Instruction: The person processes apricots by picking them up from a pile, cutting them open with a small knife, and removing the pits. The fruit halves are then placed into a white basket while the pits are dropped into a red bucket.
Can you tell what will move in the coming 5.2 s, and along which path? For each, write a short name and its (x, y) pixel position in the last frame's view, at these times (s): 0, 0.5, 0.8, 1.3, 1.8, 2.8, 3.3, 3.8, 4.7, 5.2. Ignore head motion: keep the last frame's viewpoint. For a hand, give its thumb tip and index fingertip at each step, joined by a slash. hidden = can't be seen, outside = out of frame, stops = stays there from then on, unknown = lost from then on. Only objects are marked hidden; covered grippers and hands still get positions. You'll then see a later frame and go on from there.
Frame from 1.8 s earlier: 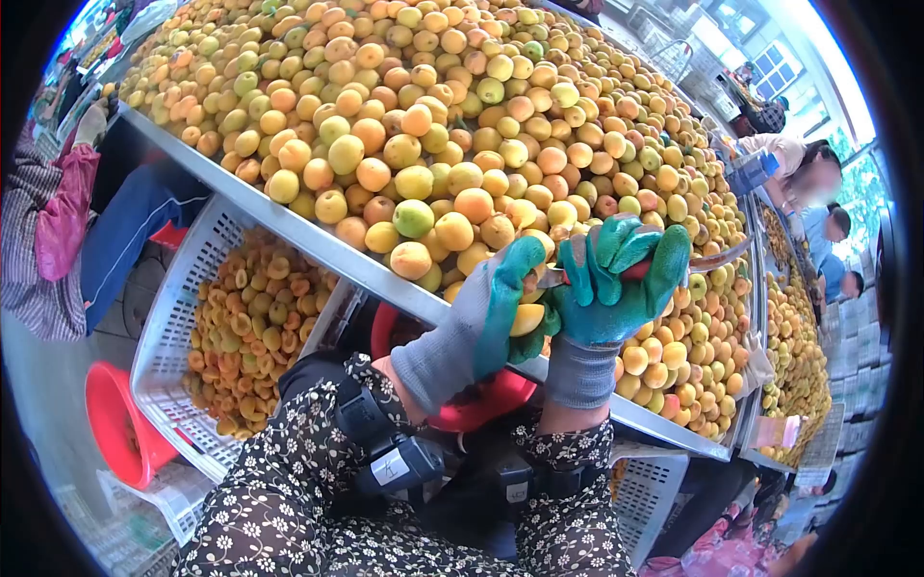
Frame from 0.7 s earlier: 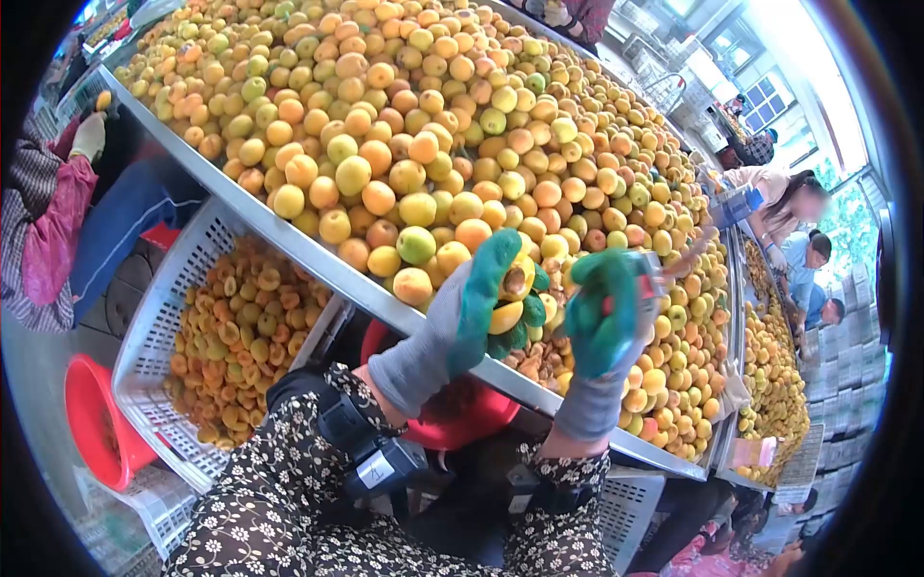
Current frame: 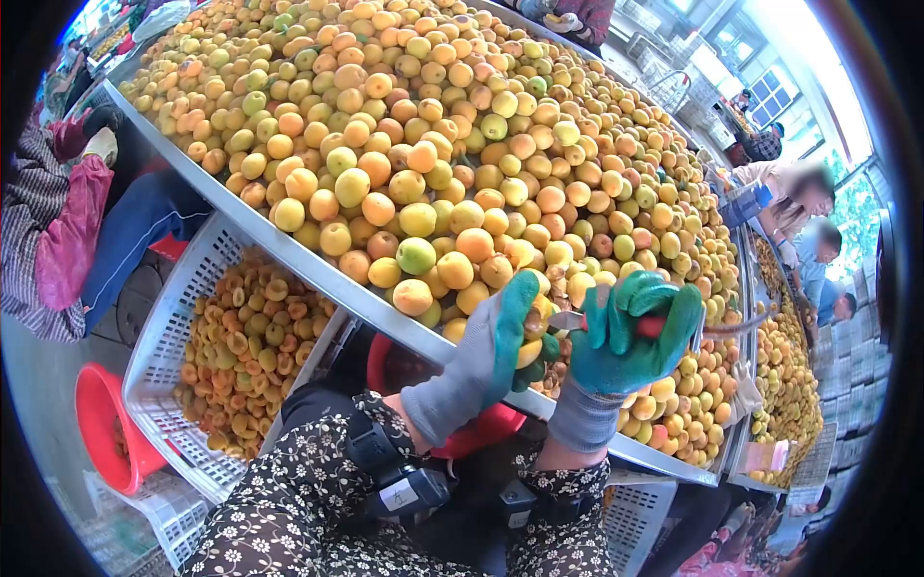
red-handled curved pitting knife: (667, 327) (653, 317) (641, 318) (631, 339) (611, 306) (550, 279) (617, 293) (599, 288) (564, 338) (557, 321)
yellow apricot: (533, 329) (540, 334) (524, 341) (519, 364) (510, 368) (496, 276) (457, 273) hidden hidden hidden
yellow apricot: hidden hidden hidden hidden hidden hidden hidden hidden (500, 282) (487, 268)
left hand: (543, 340)/(537, 288) (550, 324)/(541, 309) (549, 363)/(558, 294) (551, 391)/(565, 322) (542, 351)/(570, 327) (514, 281)/(513, 262) (461, 247)/(487, 251) (453, 314)/(447, 249) (510, 315)/(528, 255) (508, 307)/(518, 243)
right hand: (695, 298)/(648, 305) (595, 288)/(648, 249) (654, 283)/(607, 306) (667, 321)/(618, 355) (650, 266)/(620, 314) (516, 299)/(524, 259) (591, 293)/(577, 269) (587, 300)/(602, 281) (525, 340)/(536, 311) (531, 323)/(537, 309)

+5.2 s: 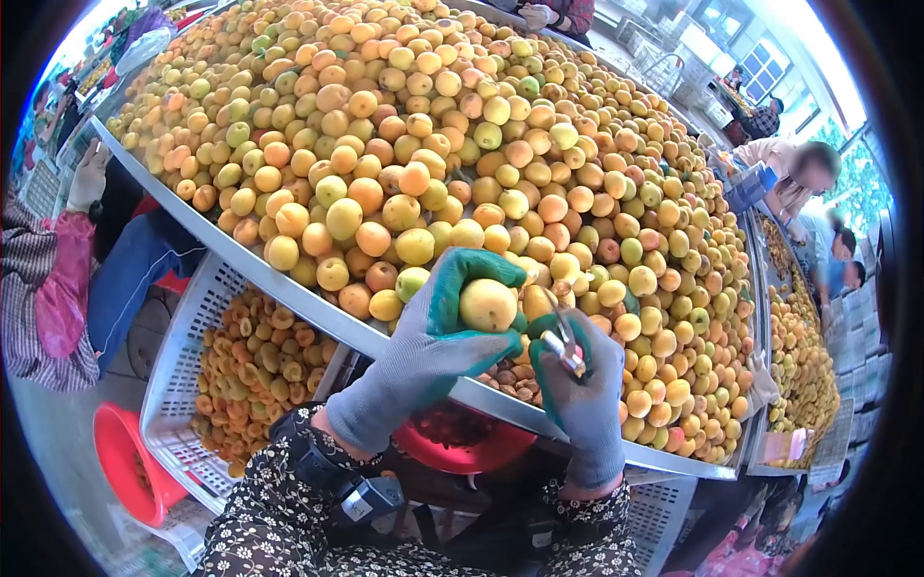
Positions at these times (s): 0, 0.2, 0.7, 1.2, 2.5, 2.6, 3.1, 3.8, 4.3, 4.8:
red-handled curved pitting knife: (566, 351) (546, 358) (529, 366) (527, 364) (521, 336) (521, 331) (516, 329) (633, 343) (605, 328) (656, 350)
yellow apricot: (488, 306) (493, 311) (484, 325) (481, 322) (494, 293) (491, 290) (490, 280) (539, 321) (541, 324) (544, 327)
left hand: (512, 346)/(519, 275) (517, 347)/(521, 277) (505, 364)/(523, 307) (502, 362)/(521, 312) (493, 299)/(512, 270) (492, 293)/(511, 266) (506, 291)/(499, 238) (541, 312)/(539, 287) (579, 327)/(572, 310) (536, 306)/(557, 311)
right hand: (539, 354)/(544, 338) (525, 362)/(530, 346) (516, 365)/(523, 344) (509, 363)/(512, 331) (504, 335)/(515, 315) (504, 335)/(514, 316) (503, 328)/(513, 310) (589, 323)/(580, 305) (579, 312)/(586, 313) (624, 321)/(634, 310)

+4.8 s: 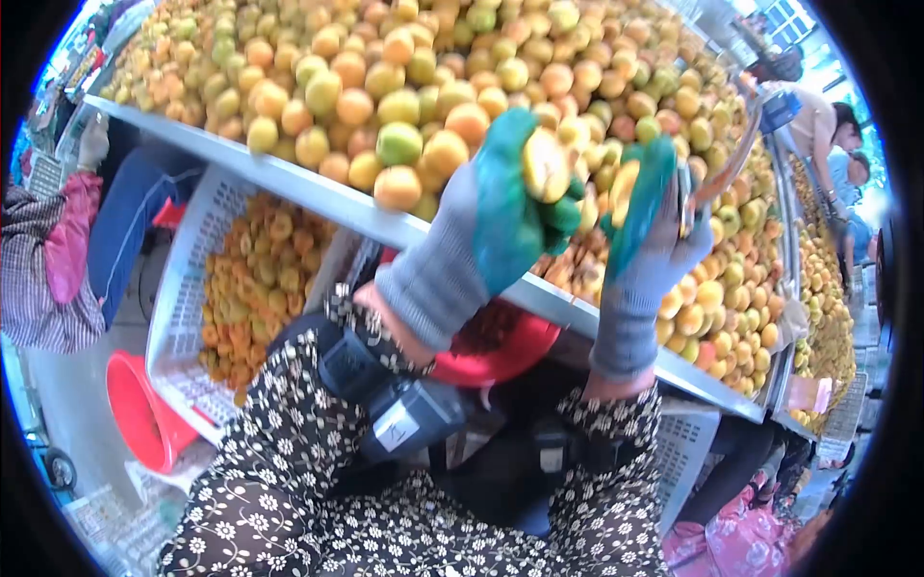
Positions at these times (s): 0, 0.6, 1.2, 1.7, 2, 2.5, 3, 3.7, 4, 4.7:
red-handled curved pitting knife: (687, 205) (728, 193) (692, 173) (666, 157) (666, 181) (687, 216) (675, 162) (575, 163) (639, 177) (585, 194)
yellow apricot: (544, 166) (521, 204) (541, 221) (529, 210) (534, 226) (558, 242) (497, 114) hidden hidden hidden
golden yellow apricot: hidden hidden hidden hidden hidden hidden hidden hidden (552, 164) (522, 147)
left hand: (528, 130)/(558, 144) (506, 152)/(557, 176) (537, 196)/(538, 166) (541, 176)/(547, 164) (560, 243)/(555, 177) (580, 254)/(581, 188) (492, 115)/(491, 74) (519, 175)/(511, 118) (554, 208)/(574, 105) (554, 198)/(553, 112)
right hand: (643, 164)/(654, 155) (754, 160)/(686, 101) (690, 132)/(652, 109) (679, 134)/(633, 119) (708, 146)/(625, 169) (760, 189)/(696, 220) (639, 142)/(640, 130) (562, 172)/(571, 166) (596, 193)/(607, 158) (554, 213)/(568, 137)

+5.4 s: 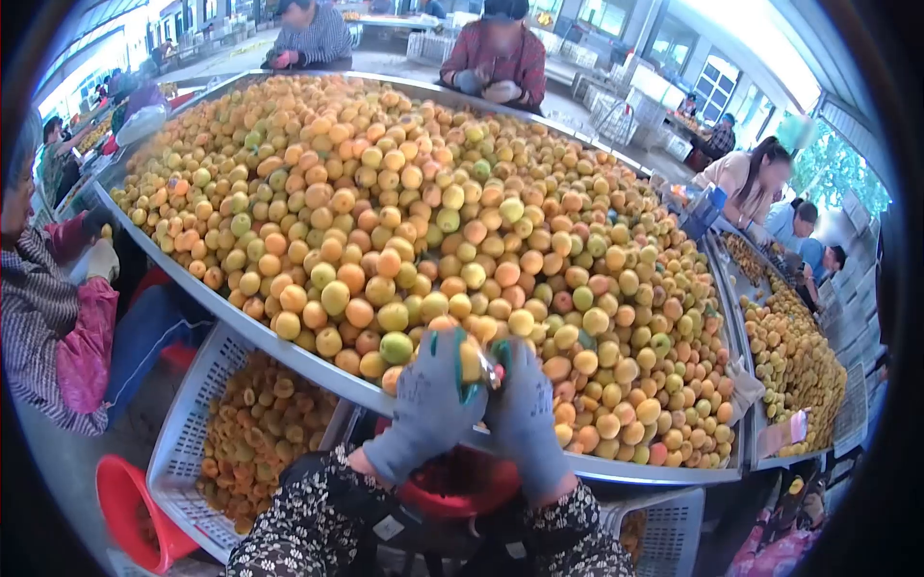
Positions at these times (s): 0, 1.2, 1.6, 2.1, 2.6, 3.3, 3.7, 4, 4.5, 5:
red-handled curved pitting knife: (491, 371) (505, 383) (503, 385) (490, 381) (483, 372) (558, 358) (529, 359) (527, 391) (622, 373) (608, 389)
golden yellow apricot: (469, 361) (453, 350) (449, 351) (455, 345) (446, 330) (465, 334) (476, 346) (484, 355) (481, 370) (512, 395)
left hand: (484, 379)/(464, 337) (471, 392)/(462, 377) (465, 380)/(467, 340) (483, 373)/(462, 316) (457, 345)/(453, 303) (455, 333)/(464, 318) (502, 357)/(493, 338) (484, 342)/(487, 320) (468, 344)/(494, 338) (515, 394)/(511, 357)
right hand: (486, 382)/(496, 350) (495, 393)/(491, 372) (492, 394)/(490, 375) (481, 385)/(485, 364) (477, 381)/(482, 354) (507, 360)/(511, 339) (504, 352)/(510, 339) (487, 378)/(521, 344) (646, 347)/(603, 318) (596, 360)/(593, 327)

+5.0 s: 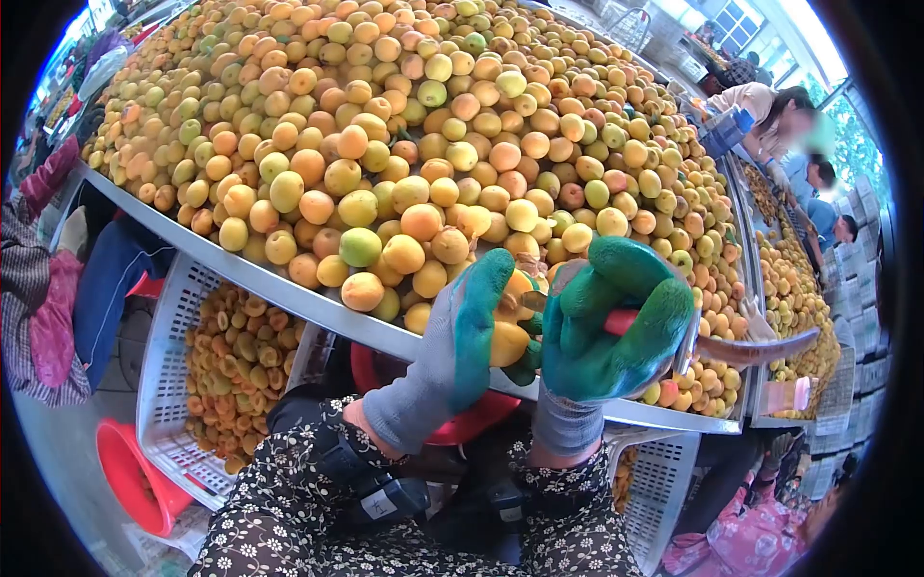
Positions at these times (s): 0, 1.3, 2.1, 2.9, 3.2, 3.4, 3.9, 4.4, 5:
red-handled curved pitting knife: (657, 332) (610, 246) (612, 261) (612, 268) (654, 291) (655, 294) (640, 262) (672, 308) (678, 314)
golden yellow apricot: (510, 317) (507, 312) (488, 311) (494, 308) (490, 283) (502, 292) (508, 296) (510, 318) (508, 323)
left hand: (514, 316)/(509, 263) (513, 294)/(509, 281) (517, 336)/(505, 258) (520, 325)/(508, 254) (518, 304)/(479, 221) (513, 306)/(488, 235) (507, 299)/(501, 249) (518, 306)/(521, 249) (518, 347)/(525, 262)
right hand: (645, 284)/(638, 231) (621, 210)/(579, 203) (650, 221)/(594, 250) (683, 238)/(635, 251) (702, 265)/(660, 216) (684, 250)/(623, 215) (612, 224)/(604, 205) (715, 289)/(653, 249) (718, 293)/(654, 245)

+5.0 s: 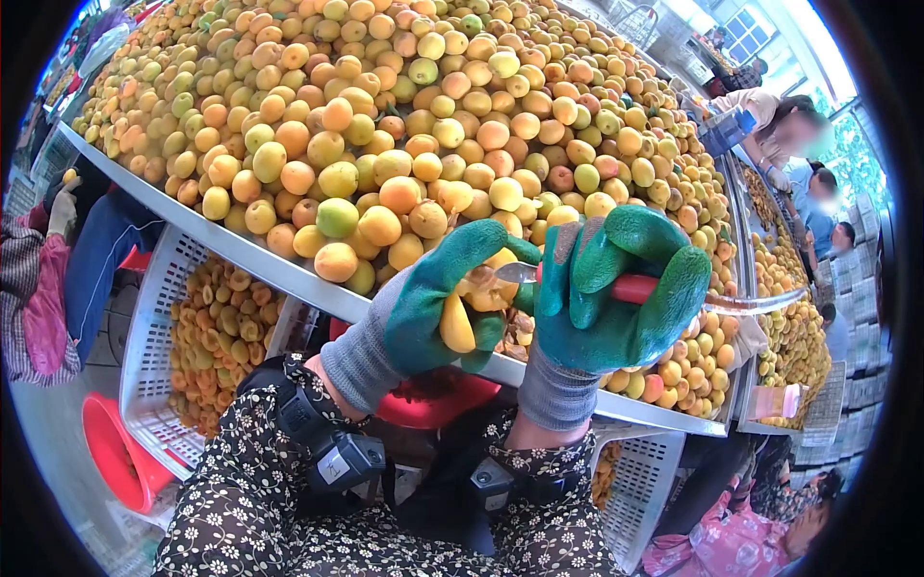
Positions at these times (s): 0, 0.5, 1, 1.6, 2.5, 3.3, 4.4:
red-handled curved pitting knife: (660, 291) (628, 274) (616, 330) (600, 279) (543, 316) (480, 255) (492, 264)
golden yellow apricot: (479, 297) (469, 318) (467, 329) (473, 329) hidden (410, 202) hidden
left hand: (490, 325)/(498, 233) (483, 328)/(500, 249) (483, 322)/(508, 275) (484, 323)/(507, 288) (475, 251)/(465, 240) (422, 208)/(424, 187) (386, 278)/(375, 215)
right hand: (706, 272)/(633, 212) (640, 240)/(559, 234) (631, 310)/(563, 278) (576, 259)/(530, 231) (515, 247)/(479, 217) (440, 265)/(451, 249) (444, 274)/(444, 232)

